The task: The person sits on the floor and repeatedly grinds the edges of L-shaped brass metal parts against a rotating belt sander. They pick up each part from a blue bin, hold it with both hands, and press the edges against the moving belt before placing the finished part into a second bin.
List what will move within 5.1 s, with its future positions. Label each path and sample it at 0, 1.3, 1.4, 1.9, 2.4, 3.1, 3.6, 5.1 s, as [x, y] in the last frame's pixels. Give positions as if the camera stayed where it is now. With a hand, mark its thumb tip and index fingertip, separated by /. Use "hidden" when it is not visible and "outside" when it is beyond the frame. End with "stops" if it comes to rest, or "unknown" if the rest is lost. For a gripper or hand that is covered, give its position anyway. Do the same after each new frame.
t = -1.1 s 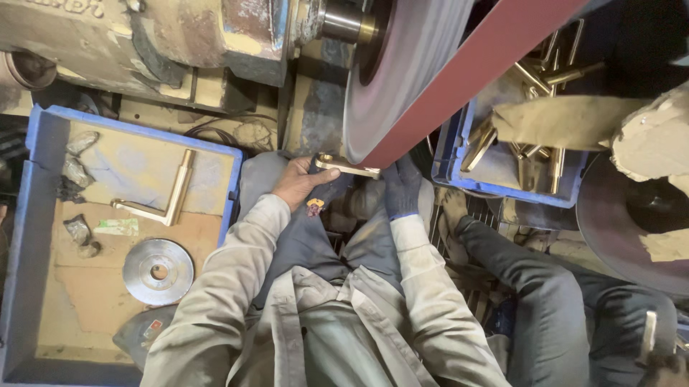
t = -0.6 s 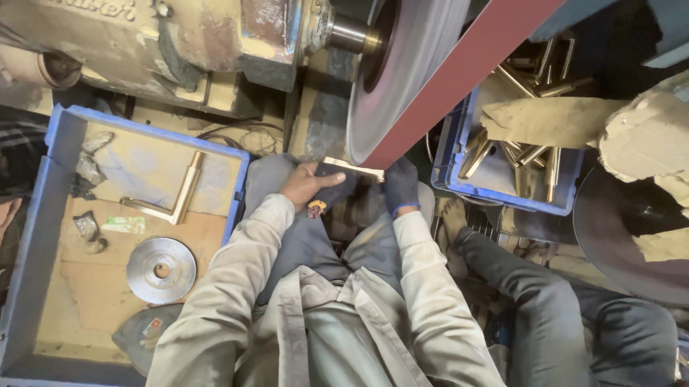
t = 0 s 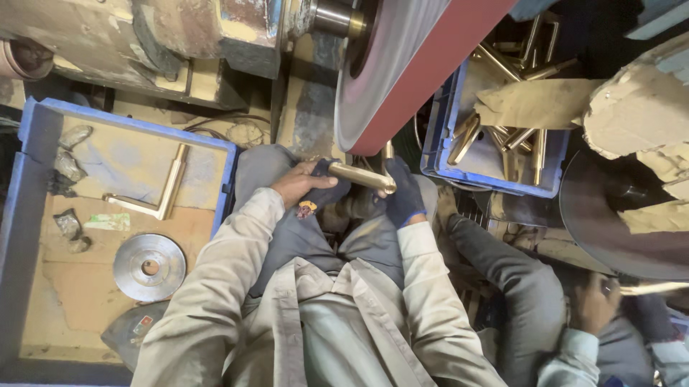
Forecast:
L-shaped brass handle: [368, 178] [359, 163] [356, 164] [345, 166] [336, 164] [334, 159] [351, 160] [351, 225]
dark cloth pad with yellow trim: [324, 188] [326, 176] [324, 177] [316, 181] [310, 181] [307, 177] [325, 176] [321, 190]
left hand: [333, 182]/[340, 171] [334, 160]/[335, 159] [332, 161]/[334, 160] [323, 163]/[326, 162] [313, 160]/[318, 159] [312, 158]/[317, 158] [331, 158]/[334, 155] [336, 174]/[342, 170]
right hand: [392, 161]/[386, 161] [377, 158]/[374, 153] [385, 152]/[378, 156] [380, 154]/[370, 157] [372, 153]/[363, 153] [366, 149]/[358, 147] [393, 138]/[374, 142] [374, 224]/[358, 222]

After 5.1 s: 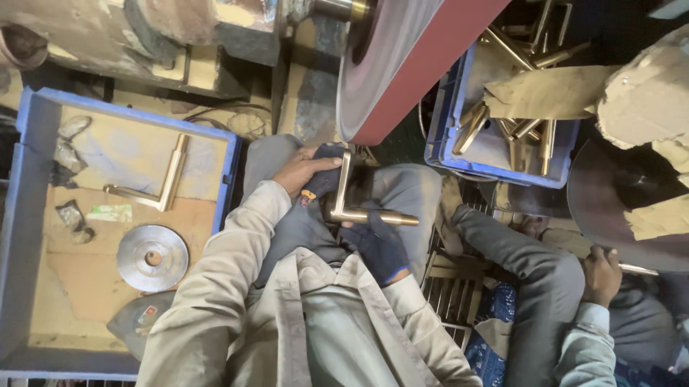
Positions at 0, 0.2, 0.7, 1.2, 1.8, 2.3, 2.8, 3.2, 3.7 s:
L-shaped brass handle: [353, 213] [357, 207] [354, 206] [356, 201] [374, 170] [368, 233] [369, 209] [369, 174] [367, 156]
dark cloth pad with yellow trim: [322, 177] [328, 172] [326, 172] [329, 169] [332, 167] [328, 203] [331, 185] [331, 173] [332, 167]
left hand: [337, 161]/[344, 157] [343, 156]/[348, 156] [341, 155]/[345, 157] [338, 148]/[342, 152] [337, 142]/[346, 153] [338, 185]/[348, 176] [337, 165]/[338, 168] [338, 152]/[343, 156] [335, 145]/[345, 147]
right hand: [377, 213]/[360, 210] [381, 210]/[367, 203] [377, 206]/[362, 203] [379, 199]/[366, 195] [396, 161]/[382, 164] [398, 228]/[380, 224] [400, 210]/[381, 205] [392, 172]/[378, 168] [387, 153]/[372, 150]

